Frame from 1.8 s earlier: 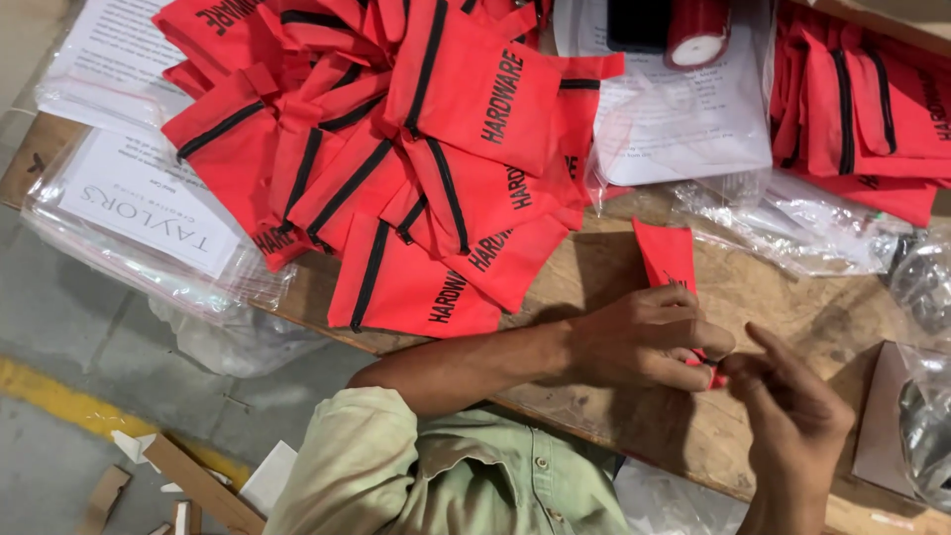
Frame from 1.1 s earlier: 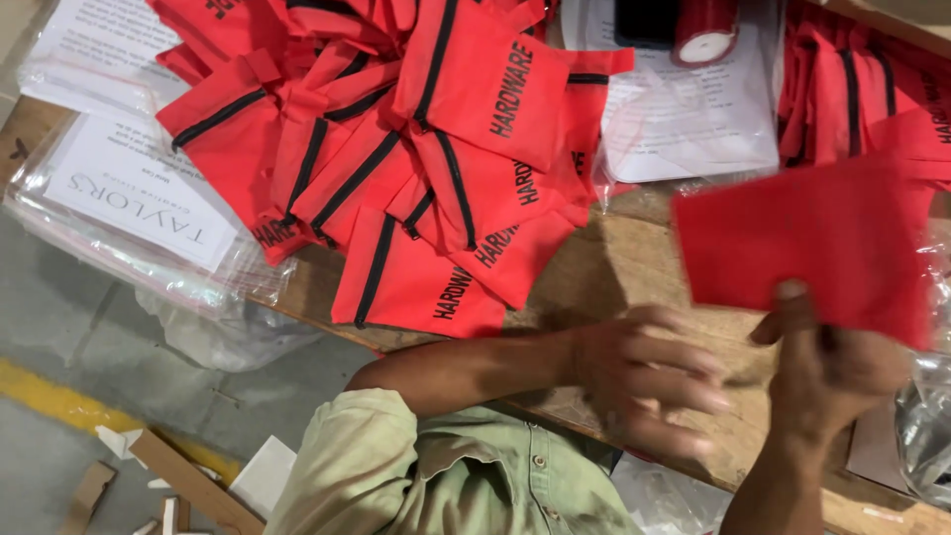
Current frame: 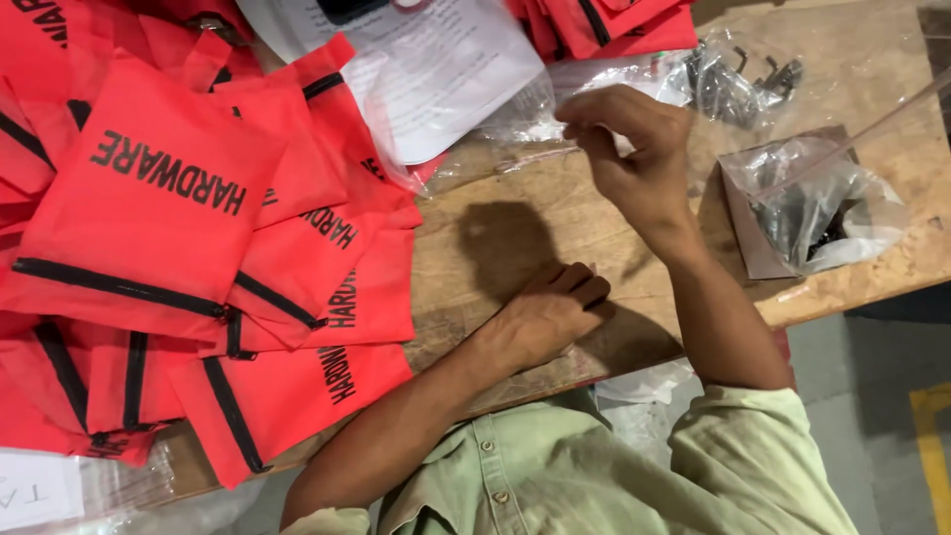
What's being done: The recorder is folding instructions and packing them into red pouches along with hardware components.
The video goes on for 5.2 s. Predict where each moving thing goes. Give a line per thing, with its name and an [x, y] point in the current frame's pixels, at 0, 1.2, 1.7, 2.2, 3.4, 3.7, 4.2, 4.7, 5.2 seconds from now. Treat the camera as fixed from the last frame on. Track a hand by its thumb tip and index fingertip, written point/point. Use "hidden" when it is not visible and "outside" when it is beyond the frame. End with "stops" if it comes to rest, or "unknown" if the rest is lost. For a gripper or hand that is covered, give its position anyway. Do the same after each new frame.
white printed instruction sheet: [423, 59] [447, 61] [478, 132] [541, 201] [592, 257] [575, 223] [598, 217] [594, 257] [567, 255]
left hand: [579, 329]/[601, 318] [575, 321]/[596, 310] [573, 303]/[595, 290] [608, 391]/[611, 354] [496, 235]/[501, 215] [466, 206]/[472, 188] [462, 197]/[471, 191] [515, 216]/[527, 221] [504, 205]/[529, 214]
right hand: [587, 123]/[559, 118] [419, 138]/[402, 116] [490, 222]/[503, 230] [616, 328]/[624, 328] [644, 254]/[707, 222] [672, 251]/[708, 212] [759, 282]/[708, 223] [628, 284]/[648, 246] [574, 326]/[560, 287]

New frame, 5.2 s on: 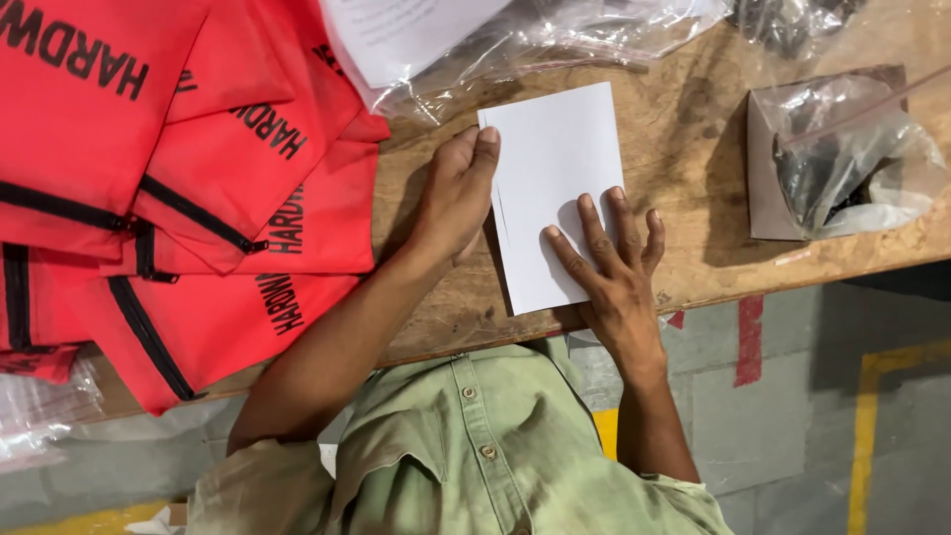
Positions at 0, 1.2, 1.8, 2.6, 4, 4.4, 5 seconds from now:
white printed instruction sheet: [557, 196] [543, 216] [535, 212] [530, 200] [674, 118] [600, 132] [567, 136]
left hand: [491, 131]/[519, 145] [486, 144]/[505, 66] [484, 142]/[516, 118] [474, 135]/[504, 110] [632, 261]/[645, 234] [572, 210]/[572, 201] [550, 195]/[545, 156]
right hand: [557, 278]/[546, 233] [544, 203]/[586, 117] [571, 261]/[598, 219] [554, 134]/[575, 74] [674, 219]/[671, 164] [655, 189]/[628, 154] [607, 196]/[586, 170]

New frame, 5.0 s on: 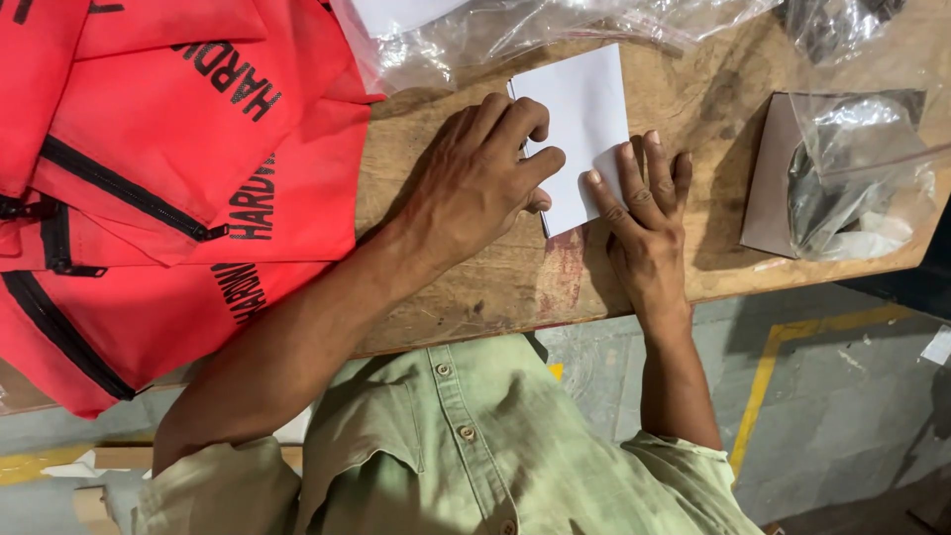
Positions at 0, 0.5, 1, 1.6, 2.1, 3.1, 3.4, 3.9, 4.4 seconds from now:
white printed instruction sheet: [574, 138] [574, 138] [573, 134] [553, 117] [550, 120] [577, 124] [583, 128] [564, 157] [569, 258]
left hand: [547, 210]/[550, 166] [543, 204]/[542, 182] [532, 194]/[546, 187] [524, 201]/[590, 185] [523, 215]/[590, 190] [557, 209]/[594, 176] [556, 197]/[610, 153] [534, 117]/[527, 118] [545, 190]/[548, 190]
right hand: [600, 206]/[584, 177] [595, 207]/[581, 182] [592, 209]/[579, 182] [628, 213]/[624, 185] [614, 209]/[612, 181] [605, 202]/[650, 167] [609, 191]/[641, 186] outside unknown

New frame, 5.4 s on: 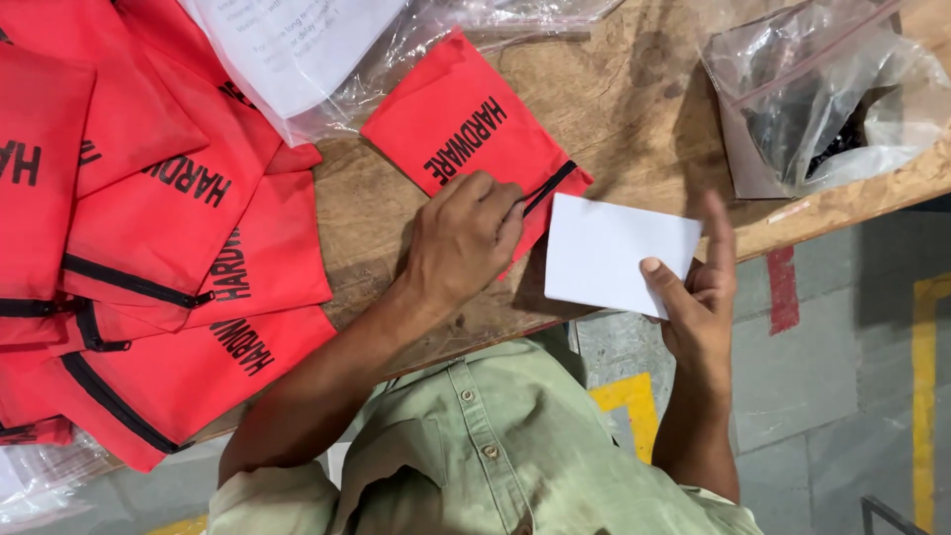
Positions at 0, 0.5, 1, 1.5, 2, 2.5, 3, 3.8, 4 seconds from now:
white printed instruction sheet: [621, 256] [586, 243] [593, 219] [601, 211] [598, 208] [602, 195] [602, 203] [597, 213] [609, 227]
red HARDWARE zip pouch: [473, 146] [470, 150] [466, 150] [469, 154] [470, 149] [473, 131] [471, 147] [481, 158] [496, 167]
left hand: [521, 212]/[516, 193] [514, 217]/[519, 196] [520, 218]/[527, 195] [524, 217]/[528, 192] [521, 225]/[529, 201] [527, 214]/[519, 188] [541, 215]/[539, 195] [549, 233]/[552, 194] [552, 241]/[559, 202]
right hand: [650, 261]/[706, 195] [620, 245]/[610, 224] [616, 232]/[619, 206] [624, 230]/[633, 194] [617, 230]/[620, 192] [624, 228]/[627, 188] [607, 224]/[600, 196] [655, 222]/[641, 206] [626, 234]/[618, 229]

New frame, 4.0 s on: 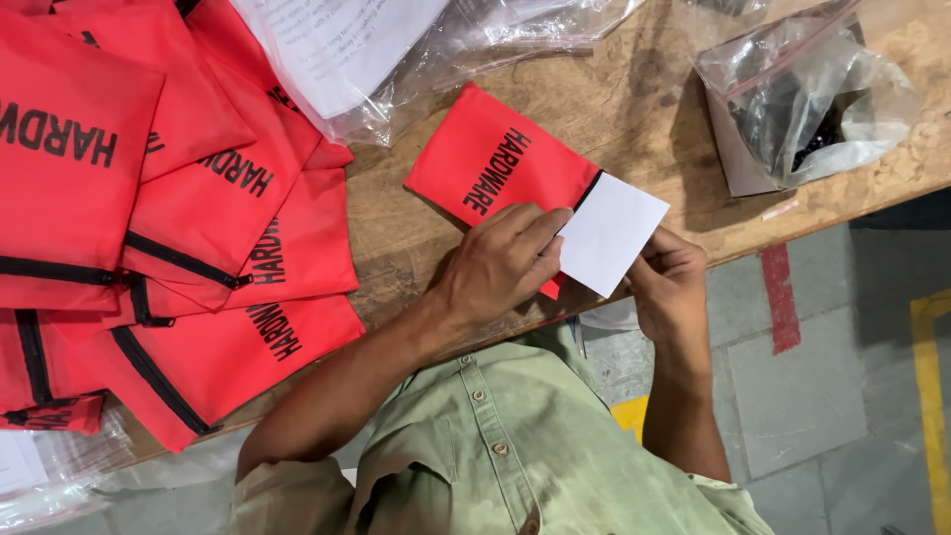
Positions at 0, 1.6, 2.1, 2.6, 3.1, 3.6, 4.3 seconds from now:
white printed instruction sheet: [609, 233] hidden hidden hidden [524, 195] hidden hidden
red HARDWARE zip pouch: [502, 178] [479, 174] [480, 175] [469, 178] [465, 181] [464, 176] [482, 187]
left hand: [555, 245]/[560, 209] [533, 212]/[531, 198] [530, 215]/[527, 203] [521, 209]/[514, 200] [508, 197]/[499, 189] [518, 202]/[509, 185] [546, 222]/[555, 193]
right hand: [626, 240]/[618, 236] outside unknown

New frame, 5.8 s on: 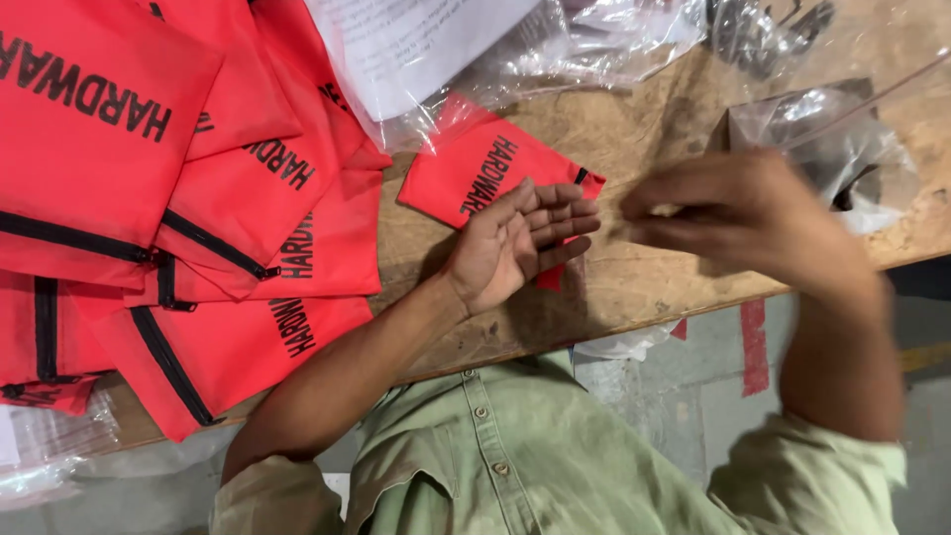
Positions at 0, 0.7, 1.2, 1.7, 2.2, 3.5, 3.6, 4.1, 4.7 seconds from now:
bunch of black washers and screws: hidden [553, 148] [587, 105] [578, 121] [574, 126] [567, 130] [568, 131] [584, 155] hidden
left hand: [525, 178]/[577, 194] [459, 151]/[527, 141] [455, 154]/[519, 140] [503, 180]/[517, 141] [483, 186]/[514, 146] [517, 200]/[521, 146] [512, 196]/[520, 146] [471, 166]/[517, 147] [463, 163]/[517, 150]
right hand: [644, 230]/[632, 216] [571, 134]/[562, 123] [630, 71]/[585, 75] [611, 85]/[569, 88] [586, 119]/[559, 83] [579, 116]/[553, 91] [582, 118]/[554, 93] [580, 122]/[553, 124] [660, 104]/[626, 133]

